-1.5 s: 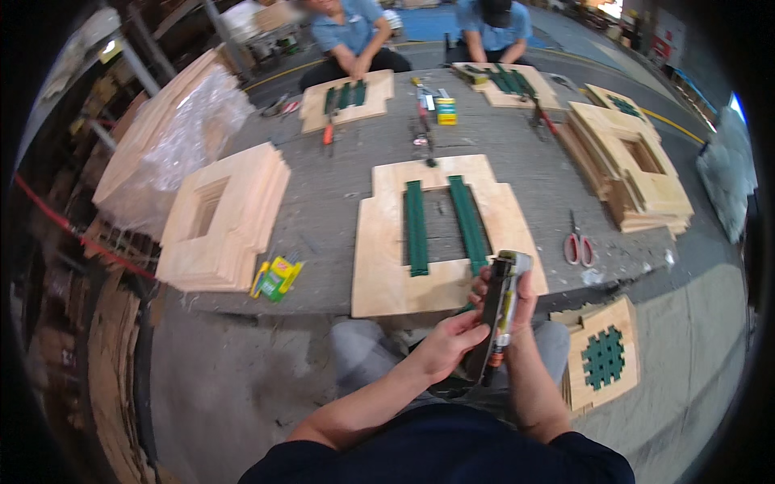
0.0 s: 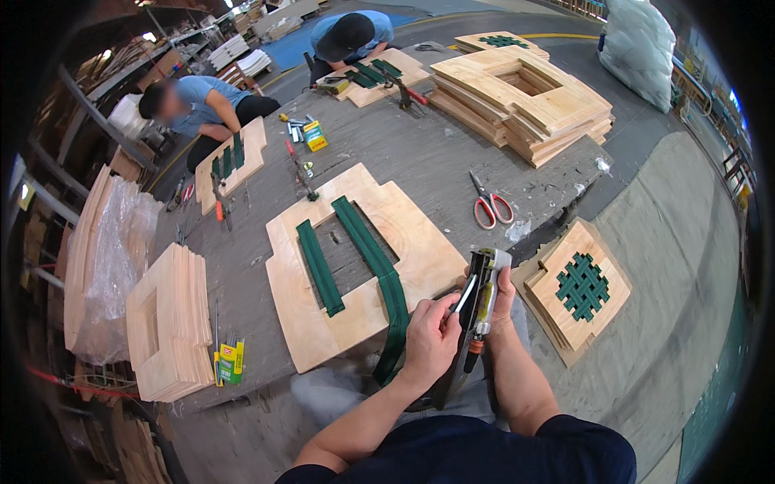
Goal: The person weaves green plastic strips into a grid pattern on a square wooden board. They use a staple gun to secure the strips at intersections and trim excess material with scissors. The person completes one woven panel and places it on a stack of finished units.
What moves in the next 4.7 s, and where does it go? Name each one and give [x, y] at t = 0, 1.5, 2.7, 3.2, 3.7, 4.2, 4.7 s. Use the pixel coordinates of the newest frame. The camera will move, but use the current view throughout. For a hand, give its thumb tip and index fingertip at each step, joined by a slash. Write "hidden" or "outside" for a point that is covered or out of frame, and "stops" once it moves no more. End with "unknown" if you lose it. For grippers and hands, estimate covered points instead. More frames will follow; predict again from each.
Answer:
pneumatic staple gun: [480, 302] [481, 296] [424, 291] [400, 291] [408, 284] [439, 220] [441, 220]
long green webbing strap: [396, 317] [396, 317] [368, 312] [357, 305] [360, 309] [372, 296] [369, 300]
left hand: [454, 315]/[455, 295] [485, 333]/[467, 309] [359, 252]/[368, 252] [364, 249]/[371, 250] [360, 249]/[365, 250] [365, 270]/[367, 273] [358, 262]/[367, 268]
right hand: [513, 263]/[474, 261] [508, 270]/[461, 261] [416, 280]/[420, 280] [393, 285]/[404, 288] [396, 276]/[411, 278] [428, 204]/[458, 214] [501, 212]/[506, 188]

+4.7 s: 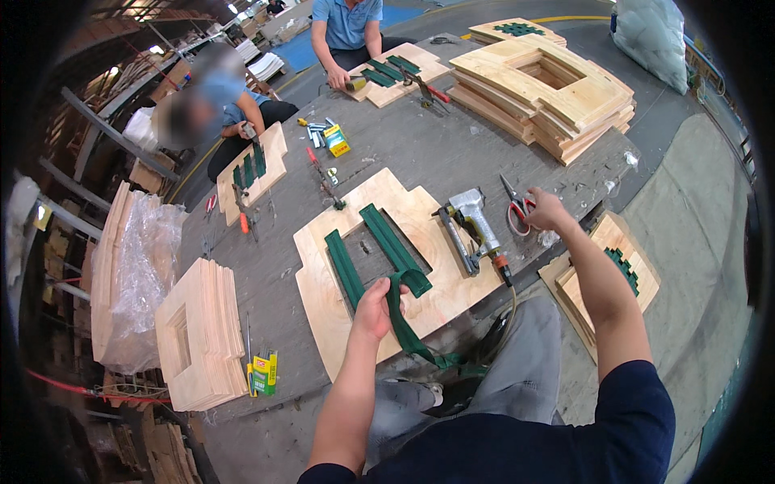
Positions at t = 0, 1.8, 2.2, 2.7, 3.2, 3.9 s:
red-handled scissors: [517, 207] [453, 248] [515, 215] stops
long green webbing strap: [400, 317] [370, 327] [364, 354] [286, 407] [215, 449] [169, 479]
left hand: [386, 277]/[396, 282] [354, 304]/[360, 297] [370, 349]/[372, 338] [262, 405]/[232, 391] [184, 393]/[137, 384] [180, 405]/[137, 391]
right hand: [527, 216]/[531, 190] [457, 260]/[456, 241] [519, 217]/[523, 203] [571, 345]/[575, 313] unknown

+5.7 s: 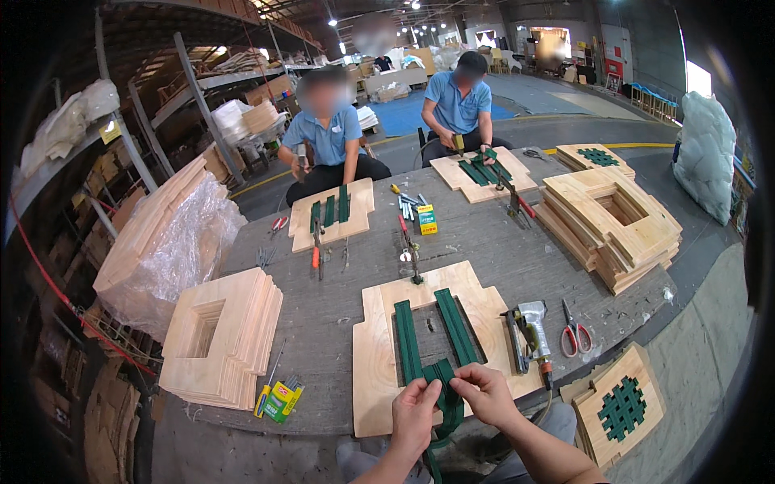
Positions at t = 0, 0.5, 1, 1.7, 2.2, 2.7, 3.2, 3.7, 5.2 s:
pneumatic staple gun: [529, 335] [529, 335] [529, 335] [529, 335] [529, 335] [530, 334] [493, 302] [438, 305] [437, 308]
long green webbing strap: [446, 393] [441, 392] [439, 378] [439, 357] [439, 359] [438, 363] stops
left hand: [437, 385]/[438, 380] [437, 377]/[440, 375] [436, 361]/[432, 355] [425, 317]/[420, 304] [435, 318]/[427, 302] [432, 317]/[424, 300] [432, 316]/[424, 299] [433, 317]/[425, 298] [431, 321]/[428, 312]
right hand: [453, 382]/[453, 373] [450, 377]/[449, 363] [448, 359]/[450, 353] [431, 300]/[432, 299] [446, 288]/[446, 288] [534, 337]/[541, 333] [487, 286]/[493, 291] [423, 289]/[430, 293] [422, 298]/[430, 296]

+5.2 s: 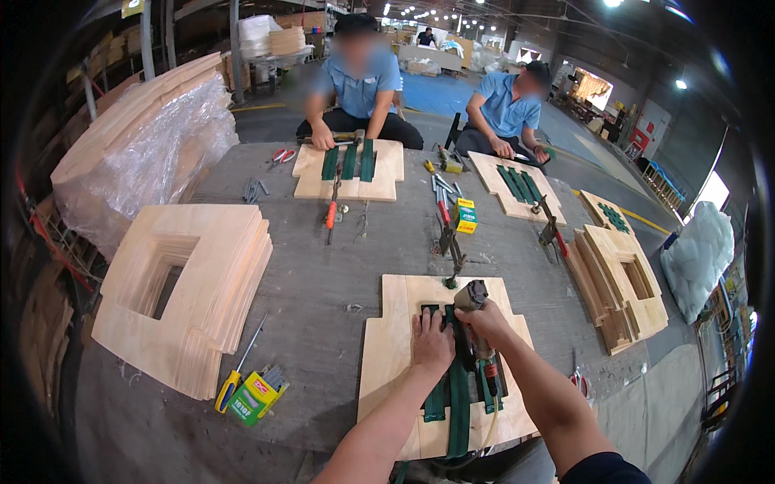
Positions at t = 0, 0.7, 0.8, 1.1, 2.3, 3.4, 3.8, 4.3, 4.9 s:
pneumatic staple gun: [477, 329] [540, 360] [541, 349] [548, 355] [548, 355] [548, 355] [548, 355] [548, 355] [542, 353]
long green webbing strap: [459, 393] [469, 392] [469, 392] [465, 416] [466, 448] [468, 459] [451, 436] [458, 432] [461, 426]
left hand: [454, 337]/[451, 325] [437, 422]/[437, 418] [426, 459]/[425, 456] [450, 450]/[446, 460] [450, 445]/[481, 427] [451, 449]/[473, 436] [445, 466]/[442, 454] [462, 447]/[460, 454] [461, 445]/[454, 455]
right hand: [458, 310]/[463, 310] [535, 329]/[529, 340] [533, 329]/[531, 340] [536, 358]/[537, 357] [456, 457]/[445, 463] [451, 474]/[449, 477] [437, 453]/[439, 458] [433, 463]/[432, 460] [542, 351]/[549, 349]

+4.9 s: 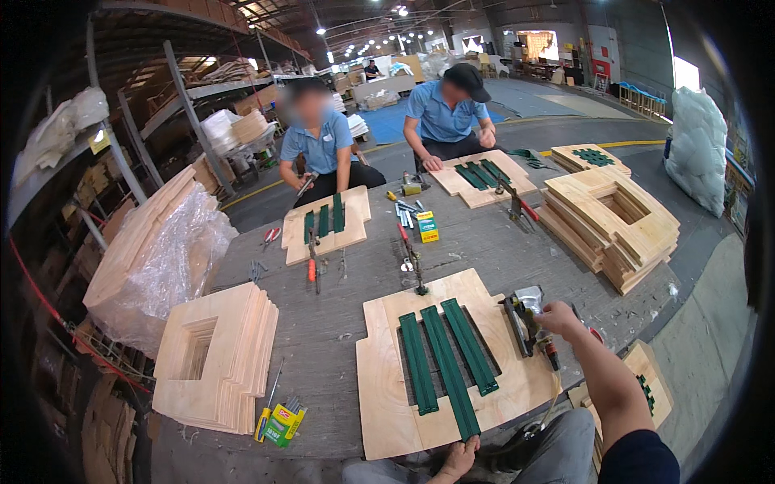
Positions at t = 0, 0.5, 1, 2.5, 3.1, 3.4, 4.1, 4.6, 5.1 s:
pneumatic staple gun: [530, 319] [538, 318] [489, 418] [510, 419] [496, 421] [487, 418] [479, 422] [518, 388] [525, 343]
long green webbing strap: [463, 411] [469, 417] [481, 420] [476, 420] [439, 424] [441, 425] [442, 426] [441, 428] [440, 432]
left hand: [478, 431]/[477, 443] [480, 433]/[478, 444] [488, 432]/[487, 438] [484, 433]/[495, 440] [445, 358]/[453, 366] [452, 357]/[459, 366] [453, 358]/[462, 365] [444, 354]/[453, 366] [441, 353]/[445, 371]
right hand: [534, 317]/[545, 313] [528, 311]/[534, 303] [480, 411]/[487, 411] [499, 404]/[504, 404] [481, 411]/[488, 412] [472, 413]/[480, 409] [465, 418]/[471, 409] [509, 369]/[511, 371] [531, 330]/[540, 334]

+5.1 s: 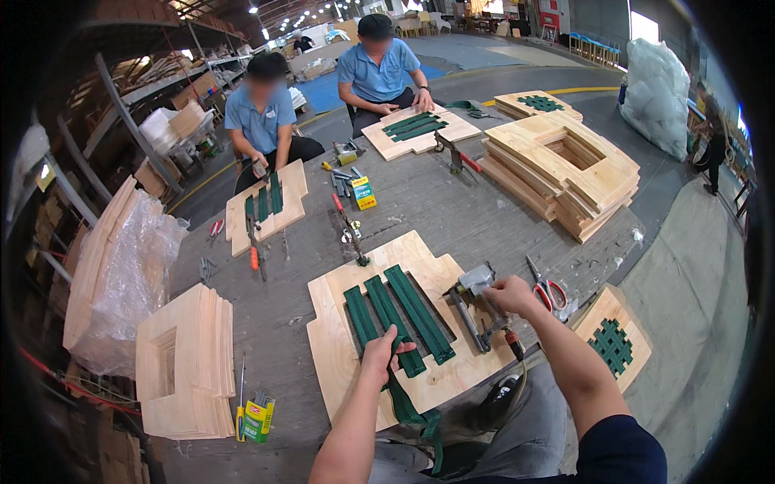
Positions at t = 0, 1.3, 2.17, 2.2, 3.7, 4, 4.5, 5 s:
red-handled scissors: [545, 287] [449, 357] [526, 279] [532, 280] hidden hidden hidden hidden
long green webbing strap: [406, 405] [402, 412] [398, 426] [406, 431] [376, 363] [366, 354] [379, 372] [431, 428]
red-handled toggle clamp: [350, 232] [350, 232] [350, 232] [350, 232] [350, 232] [360, 234] [345, 204] [345, 204]
left hand: [392, 325]/[400, 342] [389, 346]/[396, 359] [378, 414]/[384, 404] [394, 421]/[400, 411] [367, 326]/[363, 305] [363, 327]/[359, 305] [364, 323]/[360, 303] [442, 424]/[451, 419]
right hand: [484, 290]/[496, 292] [459, 367]/[457, 349] [522, 291]/[530, 276] [527, 291]/[535, 276] [360, 202]/[365, 194] [323, 191]/[331, 196] [347, 171]/[351, 176] [472, 303]/[488, 287]

